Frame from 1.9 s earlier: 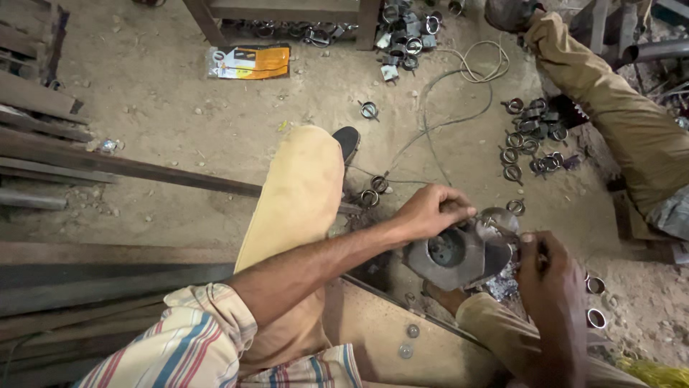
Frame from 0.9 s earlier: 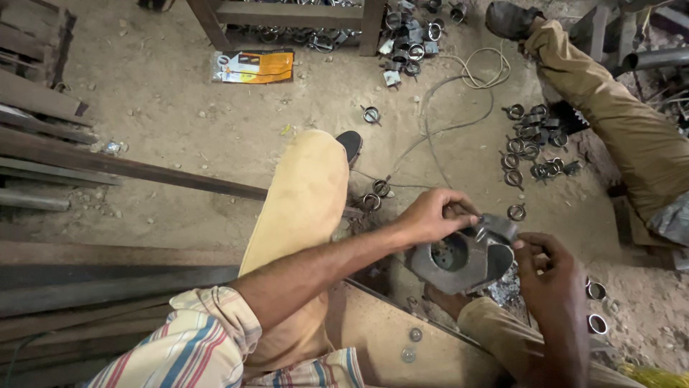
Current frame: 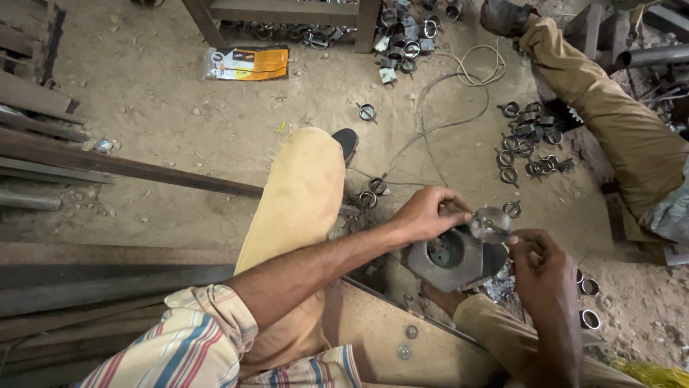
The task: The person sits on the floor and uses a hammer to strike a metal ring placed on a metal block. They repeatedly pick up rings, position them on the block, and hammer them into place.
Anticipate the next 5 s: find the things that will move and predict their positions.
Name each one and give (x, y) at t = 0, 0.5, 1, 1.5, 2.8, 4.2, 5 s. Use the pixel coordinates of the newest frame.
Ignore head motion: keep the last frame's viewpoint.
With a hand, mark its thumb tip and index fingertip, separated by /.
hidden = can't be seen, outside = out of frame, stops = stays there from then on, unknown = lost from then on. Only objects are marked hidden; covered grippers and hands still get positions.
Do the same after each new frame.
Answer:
metal ring with cross pin: (491, 225) (469, 230) (489, 223) (481, 225) (493, 238) (494, 224) (495, 229)
left hand: (466, 220)/(465, 214) (452, 219)/(445, 210) (461, 215)/(459, 213) (461, 204)/(446, 216) (473, 226)/(462, 222) (471, 210)/(460, 215) (471, 207)/(461, 226)
right hand: (513, 238)/(514, 239) (495, 247)/(498, 242) (514, 235)/(514, 239) (519, 235)/(512, 249) (524, 251)/(538, 234) (526, 239)/(514, 244) (528, 233)/(510, 255)

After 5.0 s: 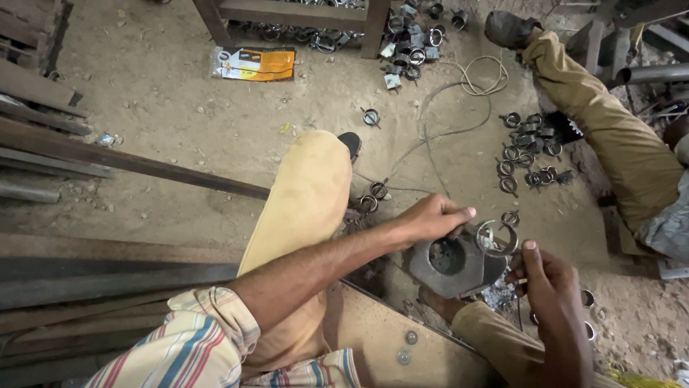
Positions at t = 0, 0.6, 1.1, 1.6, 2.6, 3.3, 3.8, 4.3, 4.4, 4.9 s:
metal ring with cross pin: (496, 238) (494, 238) (495, 236) (496, 235) (489, 235) (488, 236) (487, 242) (488, 236) (494, 236) (452, 214)
left hand: (474, 215)/(462, 234) (468, 227)/(468, 223) (473, 216)/(458, 233) (471, 226)/(463, 226) (467, 227)/(464, 222) (470, 224)/(461, 224) (472, 217)/(463, 226) (467, 229)/(462, 223) (469, 226)/(463, 221) (446, 188)/(443, 191)
right hand: (529, 243)/(510, 264) (516, 257)/(514, 249) (529, 246)/(509, 265) (518, 254)/(513, 247) (510, 256)/(506, 250) (511, 252)/(505, 253) (521, 246)/(505, 269) (507, 259)/(504, 253) (508, 255)/(504, 248) (565, 215)/(547, 207)

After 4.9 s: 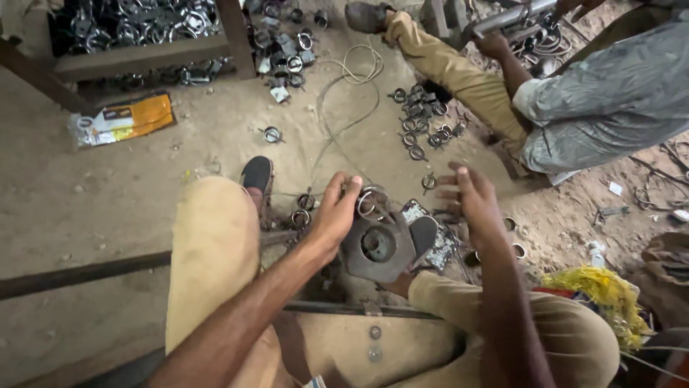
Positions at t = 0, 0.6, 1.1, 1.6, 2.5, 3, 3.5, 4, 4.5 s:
metal ring with cross pin: (372, 204) (368, 217) (370, 218) (366, 212) (353, 213) (353, 211) (367, 201) (367, 209) (366, 212)
ball-peen hammer: hidden hidden (483, 142) (473, 138) (493, 235) (480, 219) (427, 188) (393, 206) (394, 206)
left hand: (357, 182)/(357, 185) (376, 193)/(369, 196) (375, 200)/(367, 203) (379, 197)/(364, 199) (355, 196)/(355, 191) (354, 202)/(354, 190) (368, 207)/(369, 180) (374, 217)/(366, 176) (369, 218)/(363, 175)
right hand: (463, 170)/(449, 167) (492, 151)/(461, 150) (499, 135)/(479, 138) (469, 147)/(463, 164) (472, 228)/(490, 225) (454, 218)/(445, 219) (432, 211)/(423, 216) (405, 234)/(410, 226) (405, 233)/(410, 224)

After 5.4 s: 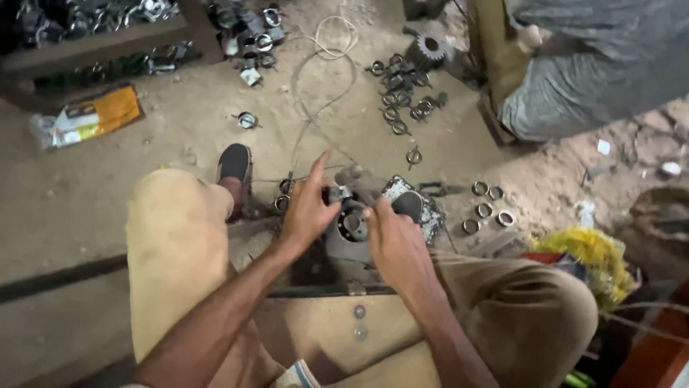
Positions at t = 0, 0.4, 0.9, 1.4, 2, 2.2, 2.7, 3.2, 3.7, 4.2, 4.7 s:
ball-peen hammer: (361, 185) (361, 186) (368, 186) (369, 171) (360, 182) stops
right hand: (369, 214)/(379, 219) (372, 211)/(380, 215) (377, 209)/(388, 216) (375, 205)/(380, 203) (370, 212)/(378, 207) (371, 212)/(380, 204) (374, 217)/(381, 202) stops

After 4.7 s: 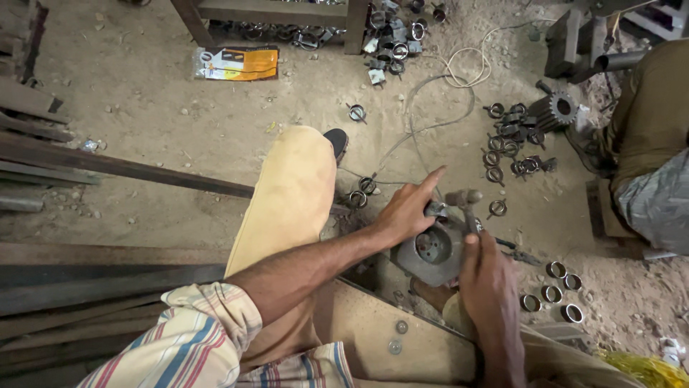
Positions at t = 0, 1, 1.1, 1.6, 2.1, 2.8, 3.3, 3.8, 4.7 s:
right hand: (470, 237)/(482, 227) (470, 240)/(482, 227) (472, 240)/(484, 228) (468, 239)/(477, 231) (467, 242)/(478, 230) (466, 240)/(476, 231) (464, 236)/(469, 235) (476, 235)/(484, 230) (463, 236)/(471, 229)

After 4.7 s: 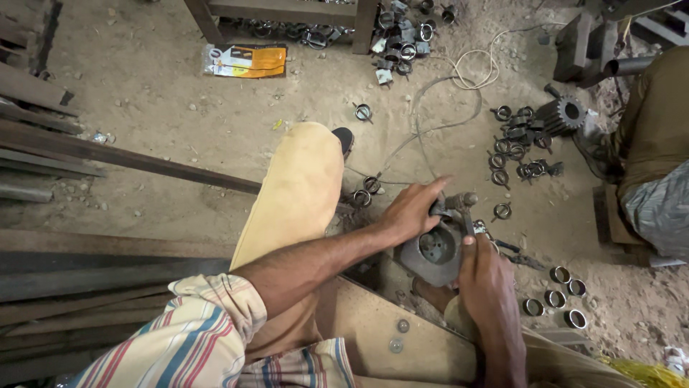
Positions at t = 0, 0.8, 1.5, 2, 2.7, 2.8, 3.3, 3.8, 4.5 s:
ball-peen hammer: (464, 209) (475, 209) (472, 211) (482, 211) (468, 211) (476, 211) (473, 212) (463, 212) (469, 210)
right hand: (466, 240)/(475, 234) (476, 244)/(487, 234) (477, 246)/(482, 242) (483, 249)/(489, 242) (471, 239)/(478, 236) (479, 244)/(481, 246) (477, 245)/(480, 245) (465, 252)/(477, 241) (472, 244)/(478, 239)

